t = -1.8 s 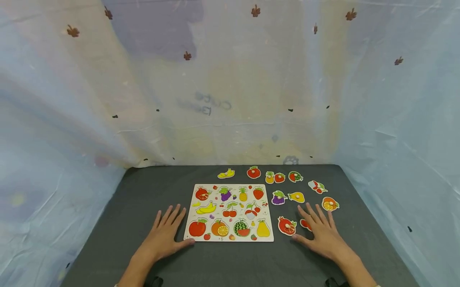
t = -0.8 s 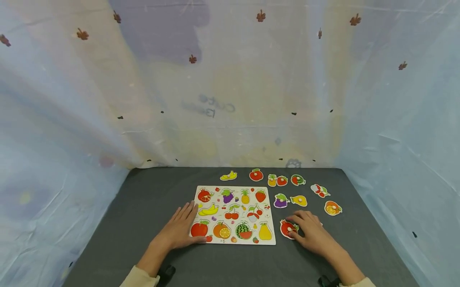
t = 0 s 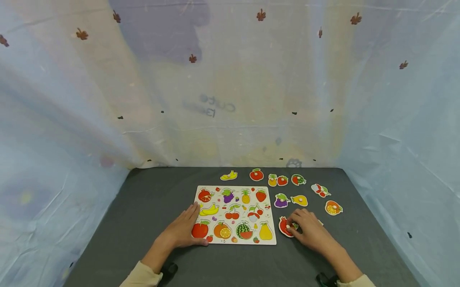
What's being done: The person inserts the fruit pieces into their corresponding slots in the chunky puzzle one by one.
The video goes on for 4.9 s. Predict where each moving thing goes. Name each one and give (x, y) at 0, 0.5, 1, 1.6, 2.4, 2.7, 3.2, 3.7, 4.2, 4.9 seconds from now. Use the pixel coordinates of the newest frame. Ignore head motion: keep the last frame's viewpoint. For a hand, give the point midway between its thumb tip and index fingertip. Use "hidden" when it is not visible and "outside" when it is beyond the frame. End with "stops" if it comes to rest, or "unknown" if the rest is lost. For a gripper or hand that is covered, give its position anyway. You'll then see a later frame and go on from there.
red pomegranate puzzle piece: (287, 227) (274, 216) (254, 206) (233, 198) (216, 193) (210, 193) (205, 194) stops
right hand: (285, 229) (271, 219) (252, 209) (230, 200) (213, 195) (208, 194) (203, 195) (202, 196) (201, 196) (206, 197)

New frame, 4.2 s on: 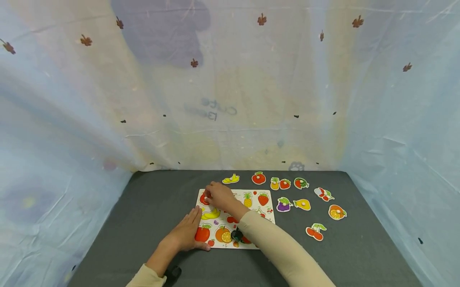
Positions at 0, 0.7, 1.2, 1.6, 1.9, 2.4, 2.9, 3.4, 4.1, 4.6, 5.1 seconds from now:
purple grape puzzle piece: (284, 205) (284, 205) (284, 205) (284, 205) (284, 205) (284, 205) (283, 205) (283, 206) (281, 204) (275, 201) (262, 200)
right hand: (203, 199) (208, 201) (227, 196) (240, 197) (250, 199) (270, 201) (282, 205) (283, 208) (282, 206) (273, 202) (260, 201)

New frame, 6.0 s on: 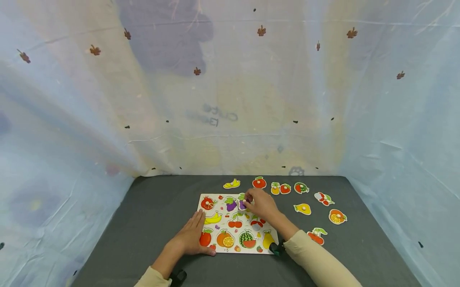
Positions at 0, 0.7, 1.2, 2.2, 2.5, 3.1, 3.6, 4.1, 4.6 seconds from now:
purple grape puzzle piece: (243, 203) (232, 203) stops
right hand: (241, 204) (231, 204) (228, 205) (228, 205) (227, 205) (232, 206) (241, 205) (253, 200) (262, 196)

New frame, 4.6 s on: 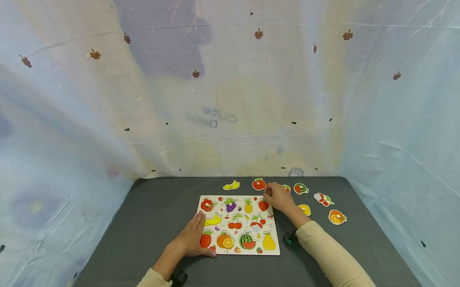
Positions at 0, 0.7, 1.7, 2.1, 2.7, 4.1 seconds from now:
pineapple puzzle piece: (274, 189) (274, 189) (274, 191) (274, 192) (274, 192) (258, 200)
right hand: (262, 197) (271, 191) (273, 192) (272, 194) (272, 193) (256, 201)

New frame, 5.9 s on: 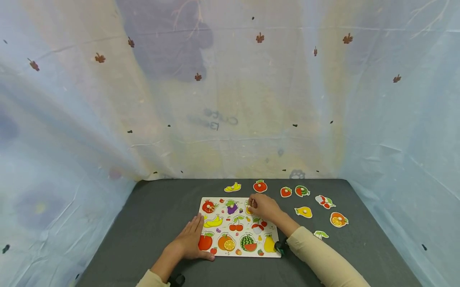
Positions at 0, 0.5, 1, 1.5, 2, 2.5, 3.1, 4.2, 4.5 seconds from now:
red strawberry puzzle piece: (286, 192) (286, 192) (286, 192) (286, 192) (286, 192) (285, 192) (286, 193) (282, 194) (277, 195)
right hand: (246, 209) (245, 210) (249, 210) (258, 207) (271, 199) (279, 196) (284, 192) (282, 194) (277, 196)

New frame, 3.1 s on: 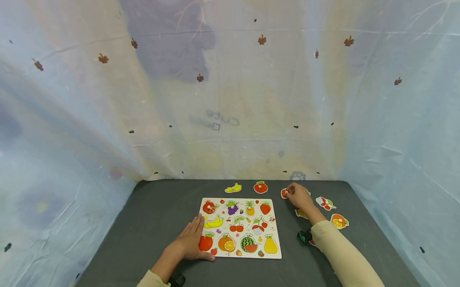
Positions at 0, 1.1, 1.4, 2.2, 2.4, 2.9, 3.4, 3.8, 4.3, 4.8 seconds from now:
red strawberry puzzle piece: (286, 194) (283, 195) (278, 196) (267, 203) (266, 206) (265, 208) (265, 208) (265, 208) (264, 211) hidden
right hand: (284, 193) (282, 195) (277, 197) (266, 203) (265, 205) (264, 208) (264, 209) (263, 209) (253, 203) (243, 197)

